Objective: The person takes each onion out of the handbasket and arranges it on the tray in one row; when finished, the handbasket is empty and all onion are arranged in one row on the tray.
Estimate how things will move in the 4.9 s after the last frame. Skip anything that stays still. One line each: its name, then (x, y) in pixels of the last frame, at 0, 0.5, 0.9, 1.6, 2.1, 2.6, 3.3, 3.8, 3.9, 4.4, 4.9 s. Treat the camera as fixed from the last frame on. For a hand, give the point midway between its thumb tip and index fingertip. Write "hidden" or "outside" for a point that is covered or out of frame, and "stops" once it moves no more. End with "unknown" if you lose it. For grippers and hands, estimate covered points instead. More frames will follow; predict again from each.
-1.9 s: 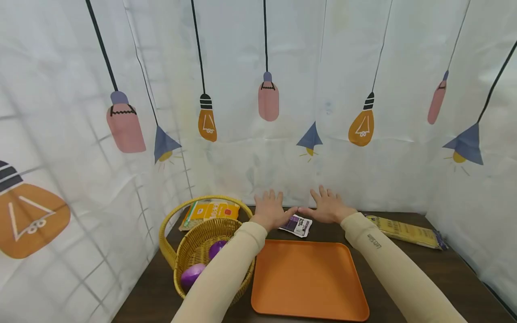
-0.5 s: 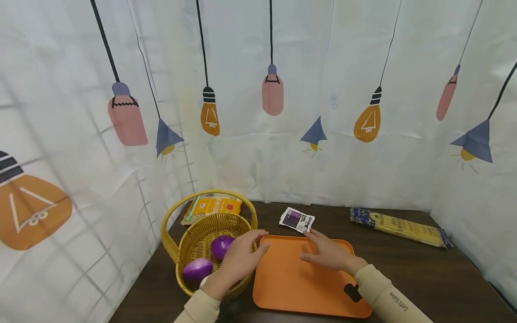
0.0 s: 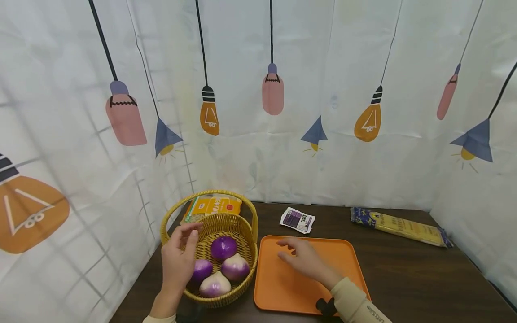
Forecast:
white and purple onion: (235, 266) (235, 266) (235, 266) (231, 269) (232, 270) (229, 266) (228, 269) (228, 264) (229, 263) (246, 253) (267, 246)
left hand: (187, 230) (151, 239) (165, 243) (167, 252) stops
right hand: (269, 251) (242, 259) (229, 257) (218, 265) (221, 276) (217, 271) (218, 274) (217, 269) (217, 267) (234, 258) (257, 249)

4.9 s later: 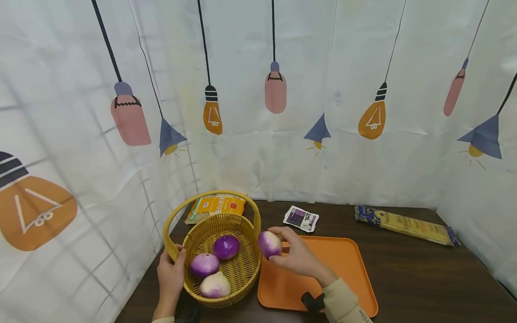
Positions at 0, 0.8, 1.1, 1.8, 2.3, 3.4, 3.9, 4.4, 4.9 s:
white and purple onion: (270, 244) (282, 252) (282, 254) (279, 257) (279, 253) (273, 251) stops
right hand: (260, 248) (273, 256) (273, 257) (270, 259) (271, 255) (266, 255) (274, 248) (258, 248) (227, 258)

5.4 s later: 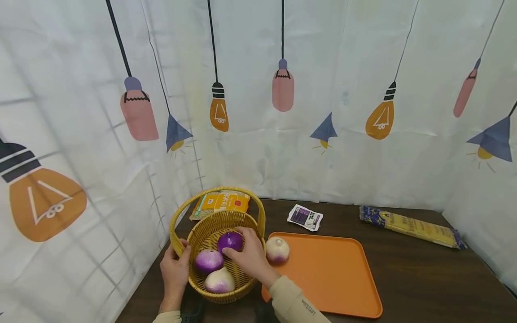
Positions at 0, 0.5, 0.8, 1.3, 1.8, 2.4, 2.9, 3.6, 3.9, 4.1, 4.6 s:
dark purple onion: (230, 243) (230, 242) (228, 242) (226, 245) (225, 247) (227, 247) (240, 249) (278, 240) (289, 246) (295, 245) (307, 248)
right hand: (220, 241) (218, 242) (217, 242) (219, 245) (216, 249) (217, 248) (233, 247) (272, 240) (283, 245) (290, 246) (301, 248)

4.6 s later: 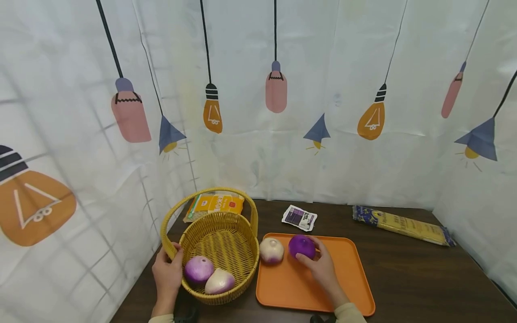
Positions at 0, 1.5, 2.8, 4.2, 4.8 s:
right hand: (295, 248) (293, 255) (300, 248) (224, 259) (211, 266)

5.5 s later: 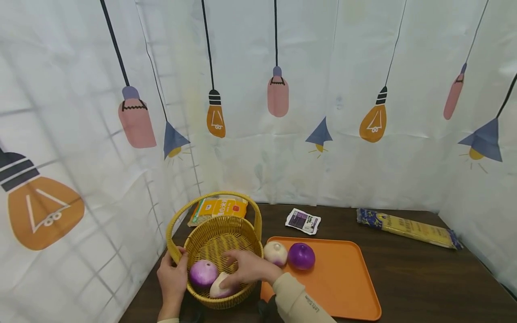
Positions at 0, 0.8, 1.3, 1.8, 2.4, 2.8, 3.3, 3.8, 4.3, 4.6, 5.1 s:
mostly white onion: (223, 285) (222, 286) (224, 278) (232, 268) (250, 261) (270, 260) (292, 262) (313, 259) (328, 253) (334, 252) (334, 257)
right hand: (212, 275) (212, 286) (213, 279) (221, 271) (240, 265) (261, 263) (283, 266) (304, 263) (322, 256) (328, 255) (327, 260)

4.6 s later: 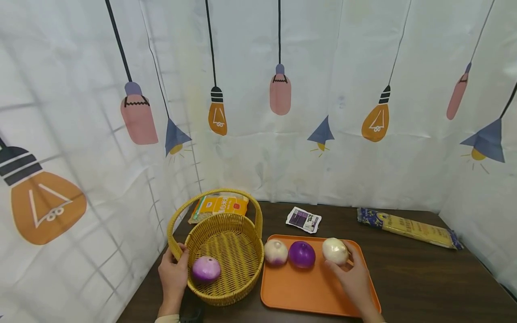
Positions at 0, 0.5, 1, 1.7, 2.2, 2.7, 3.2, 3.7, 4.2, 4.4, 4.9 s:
right hand: (329, 254) (328, 258) (327, 260) (325, 261) (326, 260) (333, 252) (307, 255) (262, 261) (228, 265) (221, 264) (201, 268)

